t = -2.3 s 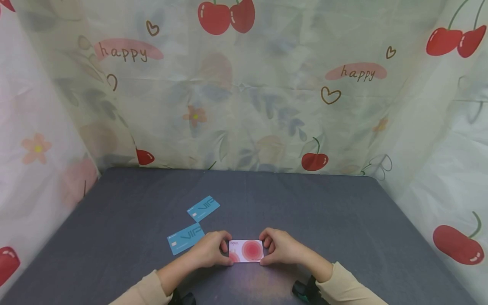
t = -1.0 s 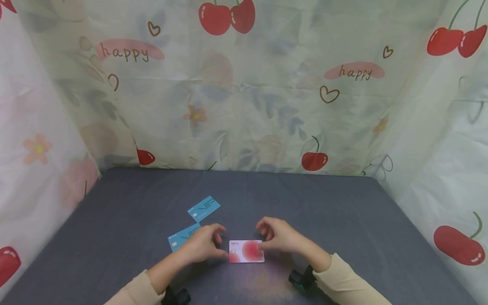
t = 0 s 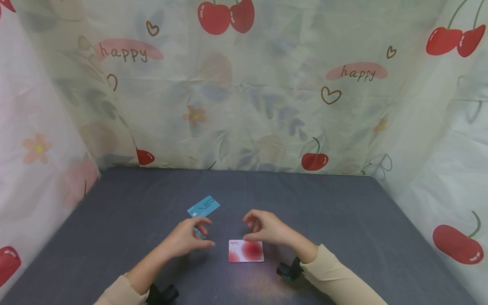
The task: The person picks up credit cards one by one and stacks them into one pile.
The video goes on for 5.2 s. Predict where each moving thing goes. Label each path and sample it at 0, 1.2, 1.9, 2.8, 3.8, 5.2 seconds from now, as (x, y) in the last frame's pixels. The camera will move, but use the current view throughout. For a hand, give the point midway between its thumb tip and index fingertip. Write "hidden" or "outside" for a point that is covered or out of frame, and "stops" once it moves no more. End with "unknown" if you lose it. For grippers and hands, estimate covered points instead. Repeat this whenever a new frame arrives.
blue VIP card: (199, 233) (199, 233) (187, 238) (188, 237) (189, 238) (194, 226)
left hand: (214, 231) (183, 232) (177, 240) (176, 241) (177, 240) (181, 227)
right hand: (245, 228) (214, 227) (202, 228) (201, 229) (202, 229) (207, 220)

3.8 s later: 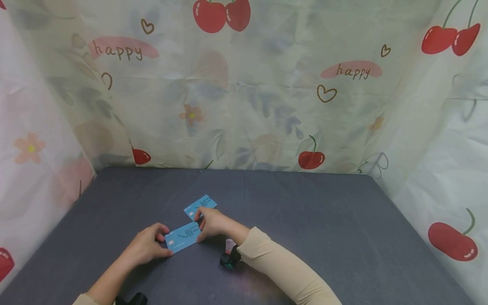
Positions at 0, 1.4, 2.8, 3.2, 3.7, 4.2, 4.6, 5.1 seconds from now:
blue VIP card: (183, 237) (188, 226) (200, 223) (203, 222) (209, 222) (215, 223) (219, 223) (222, 223)
left hand: (174, 240) (178, 226) (189, 223) (192, 222) (198, 221) (203, 221) (207, 221) (210, 221)
right hand: (198, 228) (204, 219) (215, 217) (219, 216) (224, 217) (231, 218) (235, 218) (238, 219)

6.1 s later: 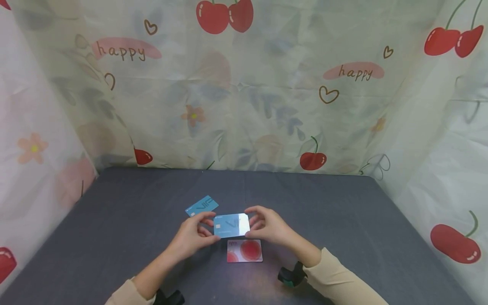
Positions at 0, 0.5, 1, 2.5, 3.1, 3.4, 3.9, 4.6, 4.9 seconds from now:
blue VIP card: (232, 225) (235, 226) (238, 229) (241, 233) (242, 236) (243, 237) (243, 239) stops
left hand: (219, 223) (222, 223) (225, 225) (229, 230) (229, 232) (230, 233) (230, 236) stops
right hand: (245, 222) (248, 223) (252, 224) (255, 229) (256, 232) (257, 232) (257, 234) stops

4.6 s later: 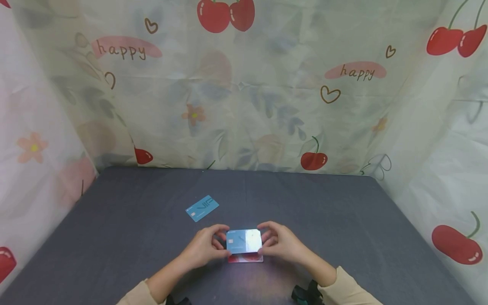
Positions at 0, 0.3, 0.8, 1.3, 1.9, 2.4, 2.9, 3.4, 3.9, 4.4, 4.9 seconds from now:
left hand: (231, 238) (231, 239) (232, 241) (233, 244) (233, 246) stops
right hand: (258, 237) (258, 238) (259, 240) (259, 241) (258, 243) stops

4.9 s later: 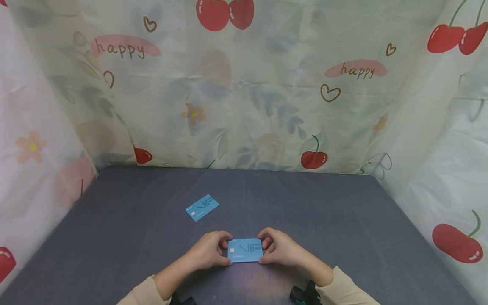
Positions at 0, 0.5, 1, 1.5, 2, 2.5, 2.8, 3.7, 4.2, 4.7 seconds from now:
left hand: (233, 248) (233, 248) (232, 247) (232, 247) (232, 247) (232, 247) (232, 247) (231, 246) (227, 242) (217, 231)
right hand: (258, 246) (258, 246) (258, 246) (258, 246) (258, 246) (258, 246) (258, 246) (258, 246) (257, 237) (250, 225)

